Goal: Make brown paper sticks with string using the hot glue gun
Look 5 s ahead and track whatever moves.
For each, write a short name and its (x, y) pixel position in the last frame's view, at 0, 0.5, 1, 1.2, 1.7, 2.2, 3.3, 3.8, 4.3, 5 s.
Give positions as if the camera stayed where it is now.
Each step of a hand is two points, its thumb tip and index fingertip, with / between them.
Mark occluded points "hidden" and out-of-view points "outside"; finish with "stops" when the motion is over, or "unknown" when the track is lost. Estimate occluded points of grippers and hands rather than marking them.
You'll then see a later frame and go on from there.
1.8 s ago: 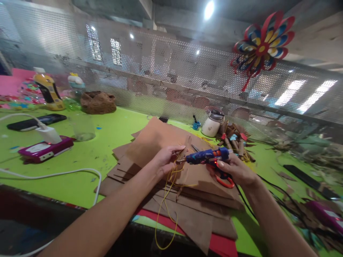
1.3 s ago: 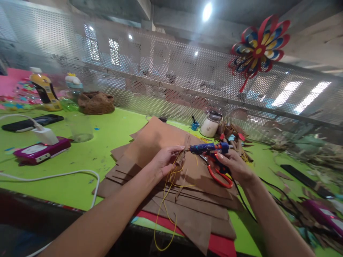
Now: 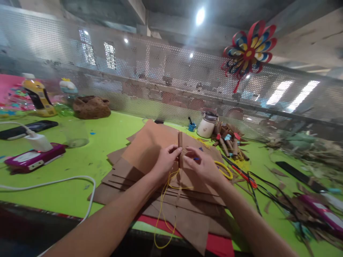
folded brown paper stick: (181, 150) (182, 149) (180, 151) (180, 149) (184, 148) (184, 148) (179, 151) (173, 150) (179, 148) (181, 148)
left hand: (184, 149)/(184, 151) (186, 149)/(185, 151) (183, 149)/(181, 154) (183, 148)/(182, 153) (188, 151)/(187, 155) (188, 152)/(187, 155) (182, 150)/(181, 154) (175, 144)/(174, 148) (181, 147)/(181, 151) (183, 148)/(185, 150)
right hand: (186, 157)/(186, 150) (183, 160)/(184, 150) (182, 165)/(180, 152) (181, 163)/(182, 151) (185, 158)/(185, 149) (186, 157)/(185, 149) (184, 161)/(185, 150) (183, 164)/(183, 152) (184, 162)/(184, 150) (180, 169)/(179, 154)

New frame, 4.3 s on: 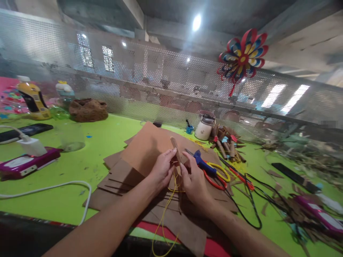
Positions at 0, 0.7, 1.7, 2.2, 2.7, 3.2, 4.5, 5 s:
folded brown paper stick: (177, 151) (179, 151) (187, 162) (182, 153) (183, 166) (199, 150) (171, 149) (162, 147)
yellow string: (166, 211) (168, 207) (179, 202) (174, 195) (167, 207) (172, 190) (173, 186) (172, 170)
thin brown paper strip: (180, 199) (180, 199) (180, 199) (180, 199) (180, 199) (180, 199) (184, 196) (192, 205)
left hand: (179, 150)/(179, 154) (181, 151)/(183, 152) (186, 160)/(197, 162) (181, 152)/(189, 154) (185, 162)/(192, 167) (172, 144)/(175, 147) (173, 142)/(174, 144) (164, 141)/(165, 145)
right hand: (182, 165)/(182, 153) (178, 172)/(177, 157) (204, 158)/(198, 145) (246, 136)/(242, 134) (197, 163)/(189, 149) (209, 152)/(201, 147) (176, 169)/(176, 177) (174, 175)/(176, 180)

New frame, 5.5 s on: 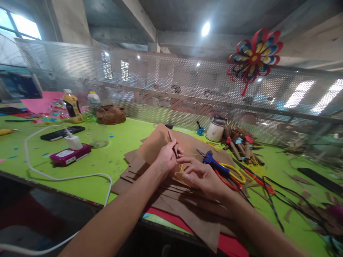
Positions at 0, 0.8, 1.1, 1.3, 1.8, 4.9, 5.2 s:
folded brown paper stick: (173, 146) (173, 156) (174, 158) (174, 157) (170, 154) hidden (165, 154)
yellow string: (182, 170) (181, 170) (182, 171) (182, 172) (175, 180) (177, 196) (172, 197)
left hand: (176, 140)/(178, 143) (165, 138)/(166, 140) (167, 139)/(166, 142) (170, 141)/(166, 142) (166, 140)/(162, 139) unknown
right hand: (186, 177)/(185, 183) (183, 183)/(188, 192) (180, 197)/(188, 207) (181, 204)/(194, 212) (185, 252)/outside outside unknown

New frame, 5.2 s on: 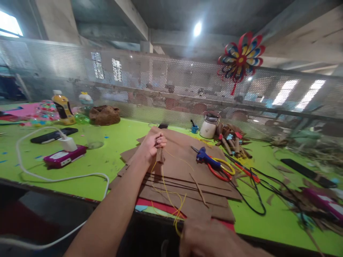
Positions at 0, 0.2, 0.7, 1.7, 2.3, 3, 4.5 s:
folded brown paper stick: (160, 151) (162, 154) (171, 156) (159, 145) (170, 159) (181, 144) (207, 143)
yellow string: (168, 191) (172, 196) (173, 194) (164, 203) (168, 189) (146, 182) (171, 143)
left hand: (162, 134)/(160, 134) (161, 127)/(167, 133) (172, 132)/(176, 129) (162, 130)/(163, 131) (177, 138)/(180, 139) (181, 142)/(190, 151) (142, 134)/(138, 139)

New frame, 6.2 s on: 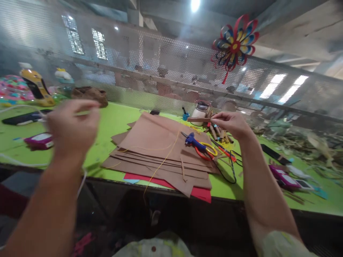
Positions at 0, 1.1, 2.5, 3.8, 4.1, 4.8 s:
folded brown paper stick: (199, 120) (191, 127) (188, 137) (179, 120) (192, 121) (160, 137)
yellow string: (166, 157) (168, 154) (210, 134) (147, 148) (159, 115) (136, 131)
right hand: (212, 121)/(213, 121) (211, 120)/(209, 127) (228, 121)/(232, 128) (195, 124)/(194, 130) (205, 127)/(204, 131) (172, 140)/(173, 147)

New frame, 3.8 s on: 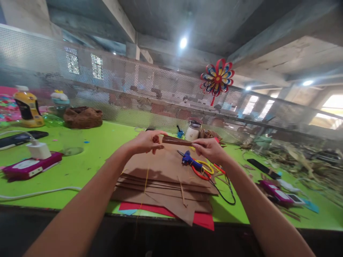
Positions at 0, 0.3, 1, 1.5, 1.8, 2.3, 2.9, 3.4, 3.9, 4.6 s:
folded brown paper stick: (178, 142) (190, 142) (159, 158) (171, 161) (168, 159) (168, 160) (164, 166) (165, 167) (164, 167) (168, 165)
yellow string: (147, 171) (159, 137) (135, 153) (177, 167) (178, 160) (177, 162) hidden hidden (172, 167) (174, 169)
thin brown paper strip: (182, 191) (182, 191) (182, 191) (182, 191) (185, 192) (243, 240) hidden hidden hidden hidden
left hand: (162, 147)/(167, 138) (137, 137)/(137, 139) (139, 123)/(145, 118) (172, 163)/(168, 167) (170, 162)/(165, 166) (170, 162)/(168, 164) (162, 169)/(160, 170) (163, 170)/(160, 169) (160, 171)/(159, 170) (170, 169)/(165, 168)
right hand: (193, 146)/(193, 151) (202, 147)/(201, 151) (171, 161)/(173, 168) (177, 164)/(173, 162) (184, 175)/(187, 177) (239, 230)/(239, 237) (170, 168)/(166, 166) (168, 172)/(164, 170) (171, 170)/(165, 167) (180, 163)/(175, 161)

